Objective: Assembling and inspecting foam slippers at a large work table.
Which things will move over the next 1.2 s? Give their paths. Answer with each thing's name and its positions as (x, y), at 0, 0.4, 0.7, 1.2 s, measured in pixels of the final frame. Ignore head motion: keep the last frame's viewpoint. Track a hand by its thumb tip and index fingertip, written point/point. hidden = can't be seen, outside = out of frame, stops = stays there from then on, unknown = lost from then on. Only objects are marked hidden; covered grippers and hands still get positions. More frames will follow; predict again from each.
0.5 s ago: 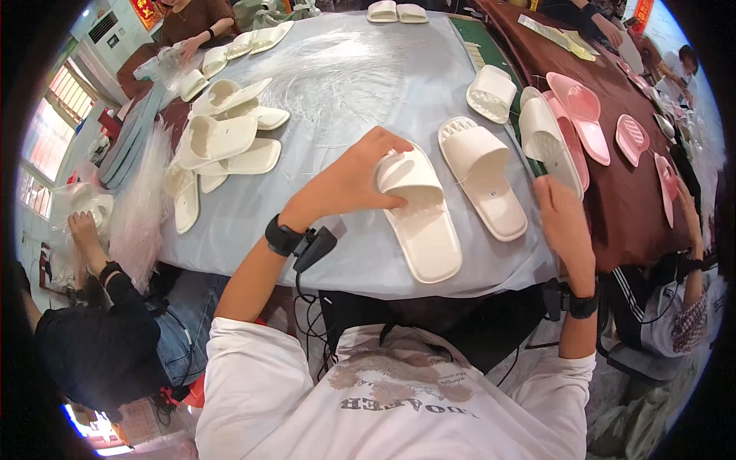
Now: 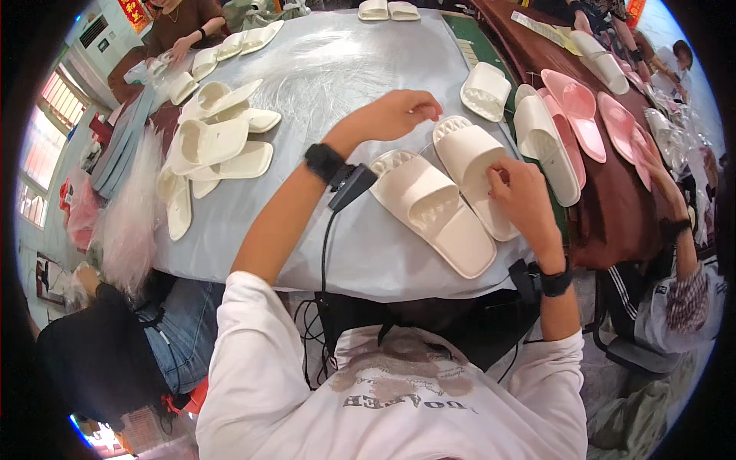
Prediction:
left hand: (436, 116)/(436, 113) (445, 144)/(457, 136) (450, 134)/(454, 134) (447, 135)/(449, 135)
right hand: (492, 170)/(492, 173) (484, 161)/(480, 161) (480, 163)/(475, 157) (478, 164)/(474, 162)

